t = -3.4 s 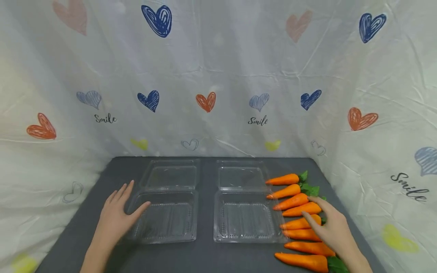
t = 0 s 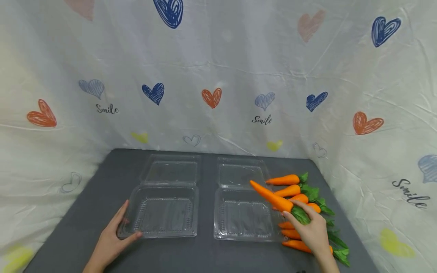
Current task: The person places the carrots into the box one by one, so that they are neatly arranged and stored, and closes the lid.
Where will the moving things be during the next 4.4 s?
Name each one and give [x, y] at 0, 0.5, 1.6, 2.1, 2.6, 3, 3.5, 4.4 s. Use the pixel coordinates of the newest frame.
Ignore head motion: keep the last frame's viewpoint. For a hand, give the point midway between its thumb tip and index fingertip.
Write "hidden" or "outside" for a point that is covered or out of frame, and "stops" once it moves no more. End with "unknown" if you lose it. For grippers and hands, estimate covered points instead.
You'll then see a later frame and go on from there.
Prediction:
orange toy carrot with green leaves: [279, 201] [235, 175] [167, 194] [167, 199] stops
right hand: [286, 206] [237, 179] [175, 196] [178, 201] [180, 195] [206, 191] [261, 199] [339, 238]

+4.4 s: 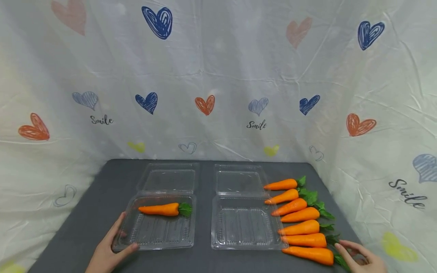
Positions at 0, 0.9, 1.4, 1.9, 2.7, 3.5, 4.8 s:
orange toy carrot with green leaves: [318, 255] [317, 254] [316, 254] [321, 253] [323, 237] [263, 201] [162, 219]
right hand: [340, 243] [331, 251] [328, 252] [334, 251] [332, 239] [270, 207] [170, 220]

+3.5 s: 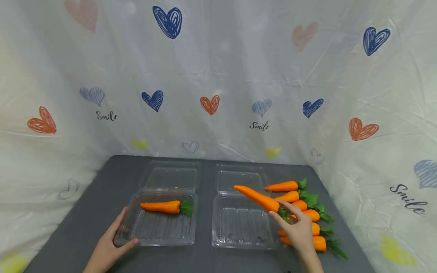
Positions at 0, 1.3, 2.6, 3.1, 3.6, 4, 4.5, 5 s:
orange toy carrot with green leaves: [265, 201] [164, 216] stops
right hand: [272, 207] [172, 217] [174, 211] [209, 205] [259, 211] [297, 219] [329, 240] [326, 246]

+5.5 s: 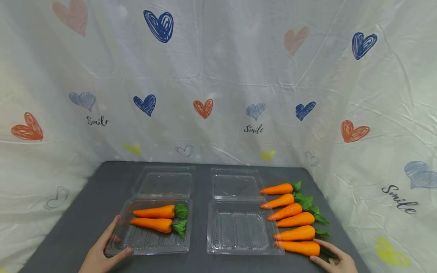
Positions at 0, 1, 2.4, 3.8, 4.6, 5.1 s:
orange toy carrot with green leaves: [305, 248] [312, 243] [277, 211] [202, 200] [157, 224] [156, 238]
right hand: [312, 248] [321, 245] [284, 213] [208, 202] [164, 224] [160, 237]

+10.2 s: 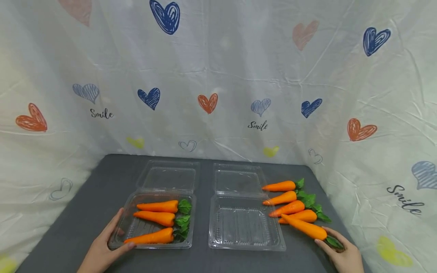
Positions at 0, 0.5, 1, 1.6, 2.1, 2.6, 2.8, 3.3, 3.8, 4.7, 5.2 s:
orange toy carrot with green leaves: [311, 230] [305, 212] [275, 202] [238, 194] [207, 192] [171, 202] [158, 212] [154, 224] stops
right hand: [318, 233] [309, 218] [281, 207] [244, 199] [213, 196] [177, 204] [165, 212] [161, 224] [162, 224] [241, 211] [276, 210]

